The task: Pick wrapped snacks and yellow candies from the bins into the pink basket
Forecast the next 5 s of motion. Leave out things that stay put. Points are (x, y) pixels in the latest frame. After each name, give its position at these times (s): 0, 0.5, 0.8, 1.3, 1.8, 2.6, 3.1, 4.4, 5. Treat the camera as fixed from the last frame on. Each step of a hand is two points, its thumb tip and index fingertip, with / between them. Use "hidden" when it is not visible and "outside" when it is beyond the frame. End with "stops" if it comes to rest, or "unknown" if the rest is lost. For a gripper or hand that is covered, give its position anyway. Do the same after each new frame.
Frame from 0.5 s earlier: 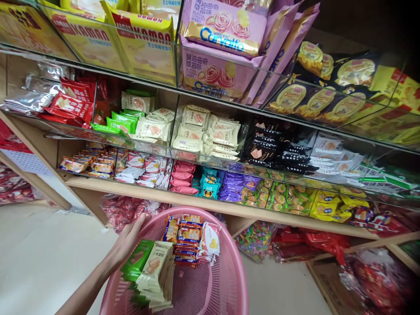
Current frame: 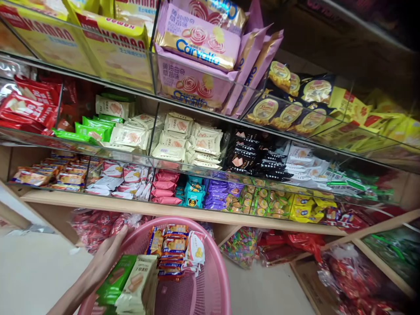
pink plastic basket: (157, 284) (190, 261) stops
bunch of black snack packets: (244, 154) (244, 154) (244, 154) (244, 154) (244, 154) (242, 152) (242, 151) (246, 151) (257, 144)

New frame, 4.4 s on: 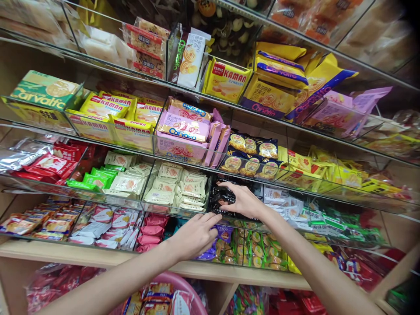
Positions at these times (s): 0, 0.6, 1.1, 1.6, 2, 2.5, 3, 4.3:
bunch of black snack packets: (225, 195) (234, 189) (247, 190) (265, 196) (280, 220) (243, 250) (227, 258) outside
left hand: (215, 239)/(214, 235) (219, 213)/(217, 211) (225, 196)/(220, 195) (225, 194)/(221, 191) (225, 193)/(221, 190) (225, 197)/(221, 192) (226, 197)/(225, 190) (185, 293)/(193, 280)
right hand: (223, 207)/(217, 185) (228, 197)/(229, 180) (237, 193)/(241, 180) (254, 197)/(263, 193) (272, 218)/(276, 220) (249, 243)/(241, 237) (231, 248)/(225, 245) (191, 280)/outside

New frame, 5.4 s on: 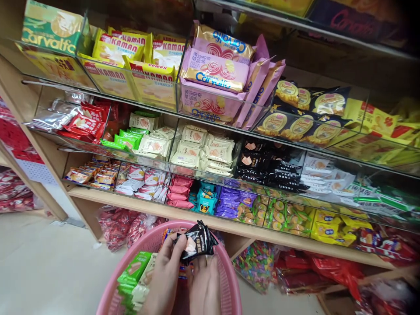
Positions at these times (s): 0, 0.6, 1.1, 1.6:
bunch of black snack packets: (197, 242) (200, 263) (194, 268) (191, 269)
left hand: (185, 238)/(188, 234) (188, 264)/(187, 246) (185, 260)/(182, 243) (184, 260)/(180, 241)
right hand: (213, 257)/(201, 245) (218, 252)/(199, 245) (210, 257)/(194, 249) (209, 258)/(193, 250)

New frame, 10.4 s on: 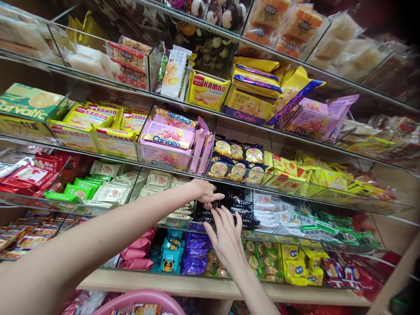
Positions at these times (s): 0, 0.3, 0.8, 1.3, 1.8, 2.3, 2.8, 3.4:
left hand: (226, 197)/(213, 194) (232, 196)/(216, 193) (232, 199)/(223, 203) (218, 220)/(214, 213) (216, 214)/(210, 215) (214, 207)/(216, 195) (214, 209)/(213, 196) (213, 213)/(212, 206)

